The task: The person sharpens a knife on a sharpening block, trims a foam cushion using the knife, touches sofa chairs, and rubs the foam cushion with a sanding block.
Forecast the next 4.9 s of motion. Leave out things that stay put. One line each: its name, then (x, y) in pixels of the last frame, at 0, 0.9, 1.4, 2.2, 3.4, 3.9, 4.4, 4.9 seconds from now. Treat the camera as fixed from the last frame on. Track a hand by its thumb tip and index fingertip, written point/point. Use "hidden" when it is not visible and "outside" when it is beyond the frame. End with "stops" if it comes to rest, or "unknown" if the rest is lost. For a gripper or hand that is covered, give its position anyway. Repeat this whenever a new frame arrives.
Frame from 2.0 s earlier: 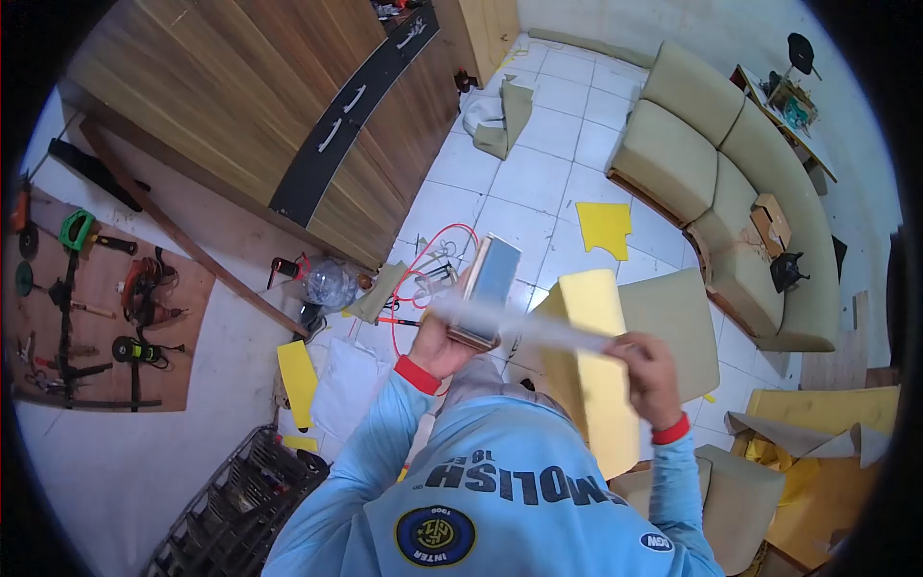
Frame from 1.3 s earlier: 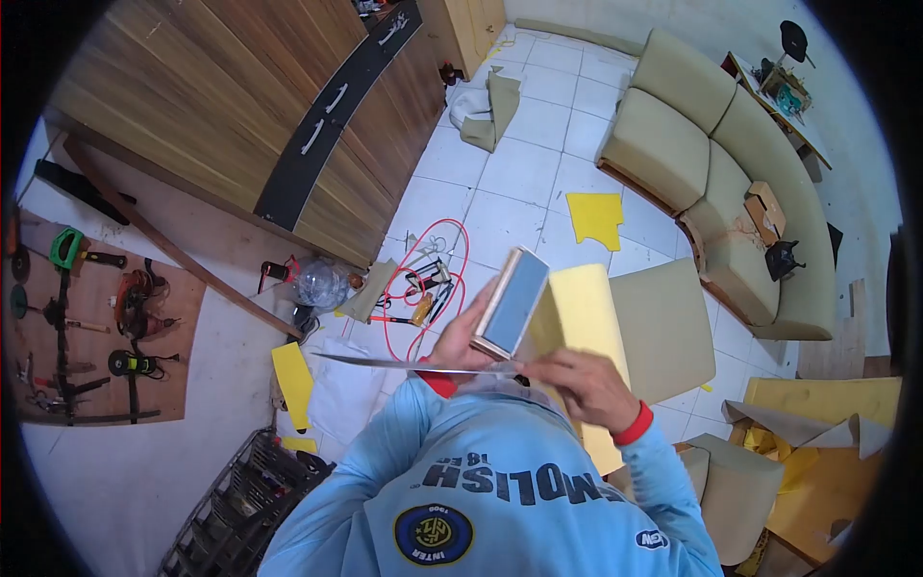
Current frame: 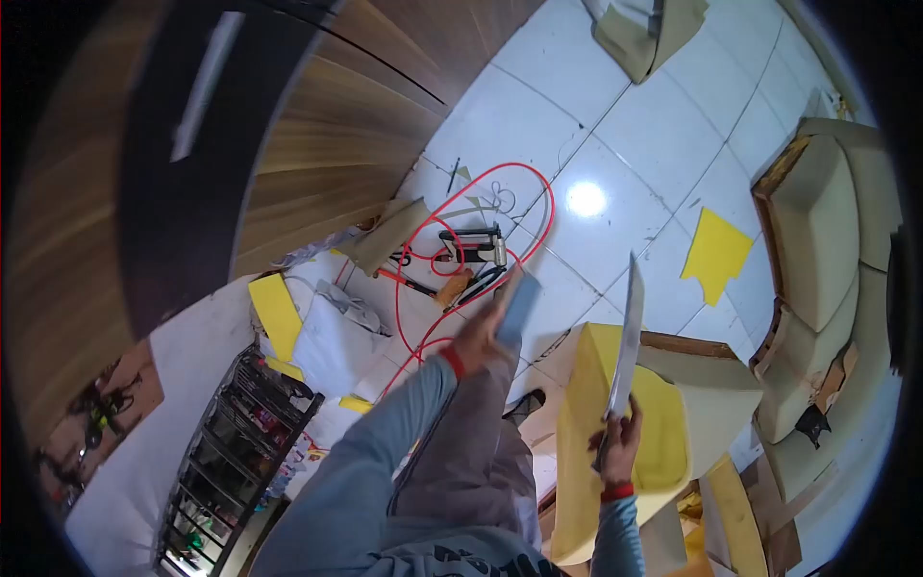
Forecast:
long steel knife: (626, 353) (613, 371) (645, 450) (628, 470) (611, 489) (611, 475) (608, 493) (603, 518)
blue-grey sharpening block: (516, 307) (436, 191) (436, 191) (436, 191) hidden hidden hidden hidden
left hand: (495, 305)/(510, 301) (463, 251)/(454, 246) (609, 441)/(608, 427) (594, 435)/(595, 422) (603, 432)/(612, 424) (599, 435)/(610, 426) (600, 441)/(609, 435) (605, 440)/(607, 441)
right hand: (616, 417)/(627, 398) (619, 435)/(633, 422) (657, 477)/(659, 466) (644, 486)/(648, 481) (637, 512)/(642, 504) (629, 495)/(635, 488) (628, 516)/(635, 509) (625, 541)/(628, 533)

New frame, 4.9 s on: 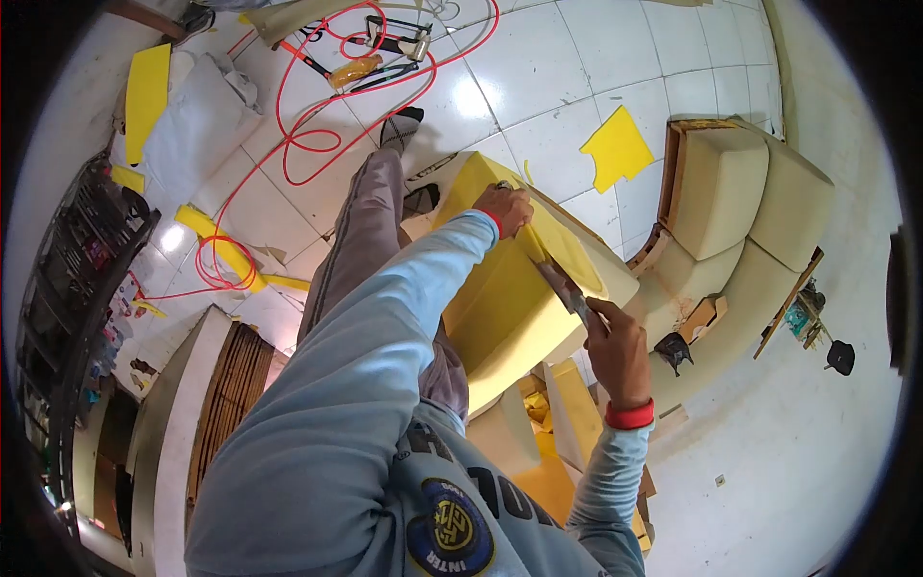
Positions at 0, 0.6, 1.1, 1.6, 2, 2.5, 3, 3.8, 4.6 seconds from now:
long steel knife: (554, 277) (538, 275) (522, 274) (532, 261) (525, 279) (522, 279) (518, 274) (518, 292) (514, 306)
left hand: (518, 220)/(521, 223) (516, 215)/(521, 216) (517, 204)/(529, 198) (497, 264)/(510, 244) (495, 264)/(497, 250) (490, 251)/(488, 238) (377, 258)/(376, 247) (311, 291)/(309, 282) (293, 304)/(291, 295)
right hand: (590, 311)/(588, 304) (565, 308)/(566, 299) (551, 321)/(553, 307) (564, 314)/(565, 301) (553, 325)/(557, 312) (553, 327)/(554, 317) (546, 316)/(550, 304) (544, 330)/(550, 318) (535, 339)/(541, 326)

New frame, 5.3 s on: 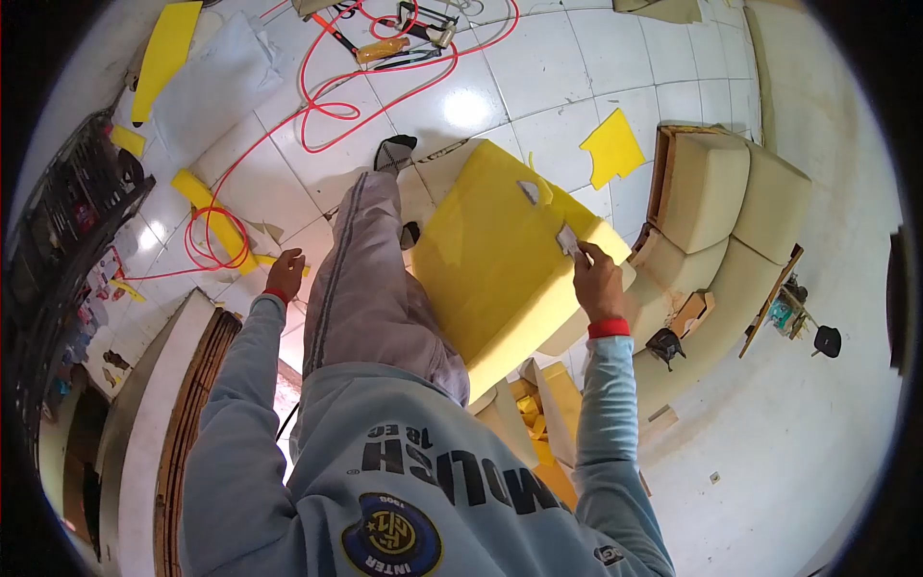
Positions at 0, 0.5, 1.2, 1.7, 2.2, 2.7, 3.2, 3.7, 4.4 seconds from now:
long steel knife: (564, 234) (564, 255) (549, 259) (547, 272) (540, 290) (533, 296) (526, 295) (518, 283) (501, 336)
left hand: (300, 258)/(297, 251) (279, 311)/(277, 303) (285, 307)/(284, 299) (290, 314)/(288, 306) (288, 317)/(286, 308) (282, 323)/(280, 316) (282, 323)/(280, 318) (279, 327)/(277, 320) (274, 352)/(271, 344)
right hand: (585, 258)/(585, 252) (586, 279)/(588, 269) (567, 276)/(573, 267) (568, 292)/(570, 283) (565, 324)/(568, 313) (562, 340)/(564, 329) (550, 325)/(551, 315) (536, 311)/(540, 300) (526, 369)/(528, 358)

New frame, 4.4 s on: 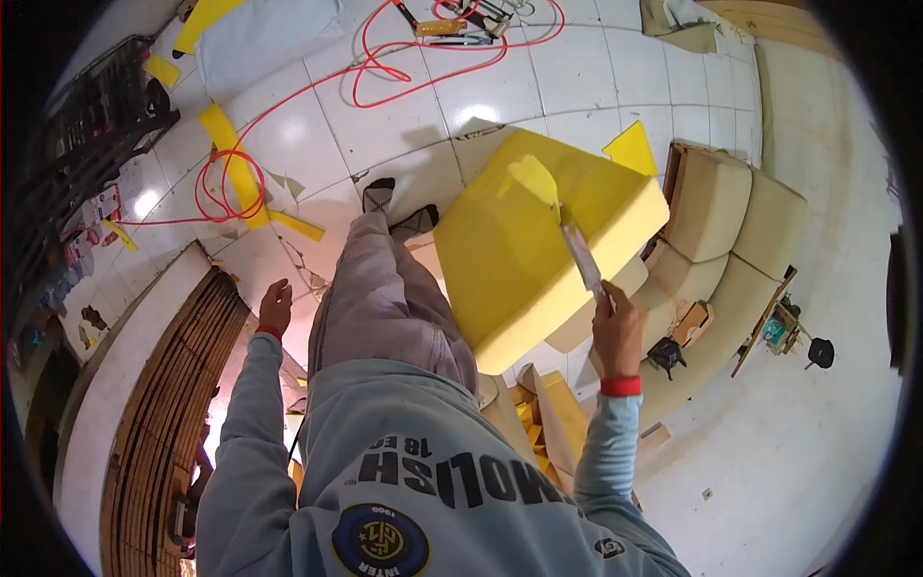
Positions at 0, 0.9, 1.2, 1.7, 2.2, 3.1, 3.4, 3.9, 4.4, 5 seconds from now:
long steel knife: (580, 252) (559, 270) (554, 251) (551, 281) (547, 282) (537, 263) (533, 306) (532, 295) (524, 266) (624, 305)
left hand: (288, 287)/(285, 281) (285, 315)/(283, 308) (292, 304)/(290, 296) (288, 304)/(286, 295) (286, 317)/(283, 310) (293, 321)/(291, 314) (283, 322)/(281, 315) (289, 320)/(287, 313) (293, 319)/(292, 311) (484, 259)/(479, 237)
right hand: (606, 286)/(604, 277) (576, 307)/(579, 297) (570, 282)/(573, 273) (569, 317)/(573, 305) (565, 314)/(567, 302) (555, 295)/(558, 285) (554, 338)/(556, 325) (547, 323)/(549, 311) (537, 302)/(540, 294) (588, 375)/(582, 375)

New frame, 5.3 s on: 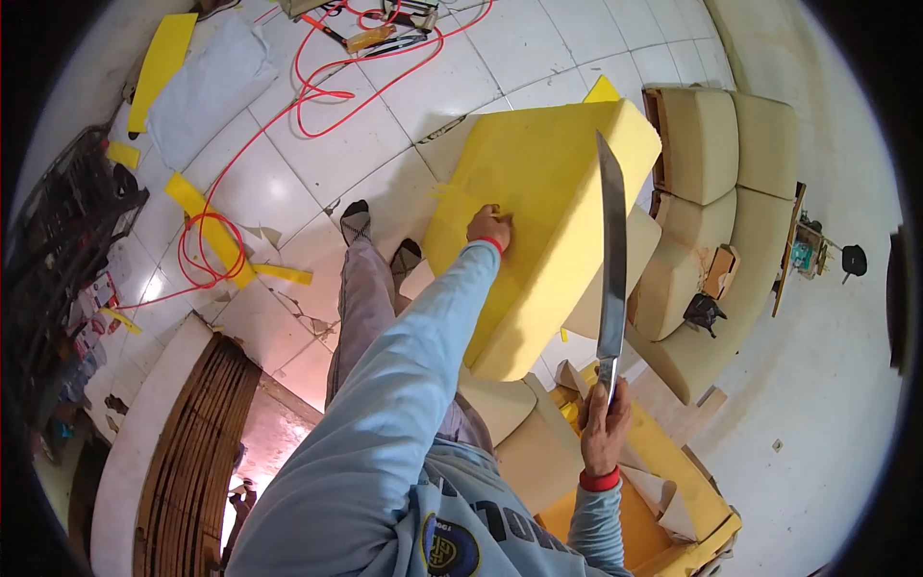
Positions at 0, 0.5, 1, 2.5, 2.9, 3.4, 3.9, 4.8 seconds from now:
long steel knife: (613, 274) (646, 273) (647, 296) (646, 107) (706, 88) (648, 47) (605, 55) (606, 60)
thin yellow foam slice: (459, 206) (397, 173) (410, 75) stops
left hand: (510, 217)/(495, 206) (440, 208)/(406, 190) (524, 189)/(526, 197) (235, 317)/(236, 316) (277, 202)/(276, 205) (316, 132)/(312, 145) (302, 82)/(299, 98) (310, 77)/(306, 94)
right hand: (602, 386)/(597, 378) (616, 378)/(617, 369) (615, 399)/(618, 385) (654, 172)/(662, 156) (738, 174)/(738, 166) (684, 72)/(680, 72) (633, 63)/(632, 67) (639, 74)/(635, 74)

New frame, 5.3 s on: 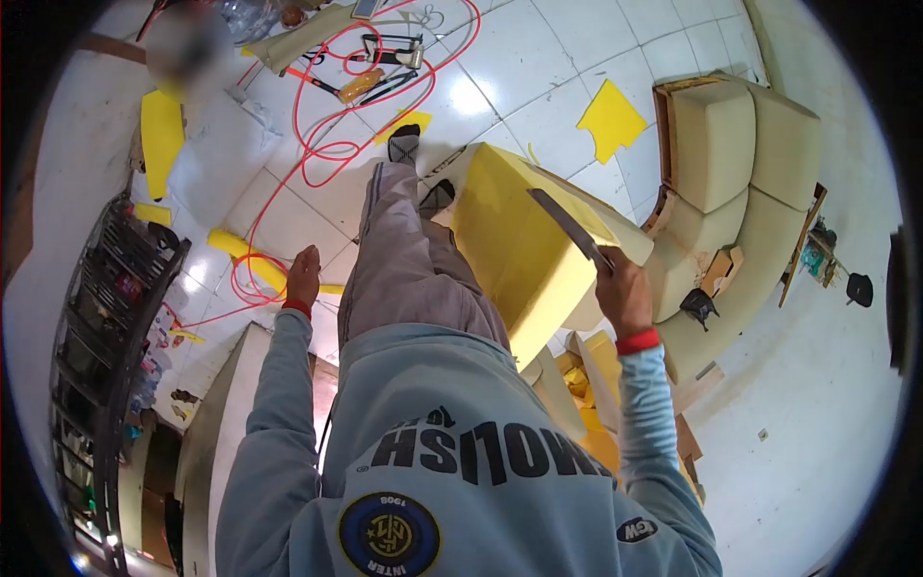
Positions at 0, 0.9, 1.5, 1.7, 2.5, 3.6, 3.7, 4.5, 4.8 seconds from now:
long steel knife: (573, 229) (563, 232) (559, 232) (564, 239) (563, 249) (559, 261) (562, 270) (552, 278) (539, 259)
left hand: (313, 251)/(314, 249) (313, 261)/(313, 259) (320, 267)/(319, 262) (321, 267)/(320, 264) (316, 268)/(316, 266) (317, 285)/(317, 280) (315, 289)/(316, 284) (306, 282)/(306, 275) (319, 293)/(318, 288)
right hand: (600, 260)/(600, 251) (595, 259)/(596, 253) (587, 260)/(588, 253) (593, 267)/(594, 259) (592, 277)/(593, 270) (584, 288)/(584, 280) (587, 301)/(586, 291) (579, 313)/(579, 302) (562, 287)/(564, 277)

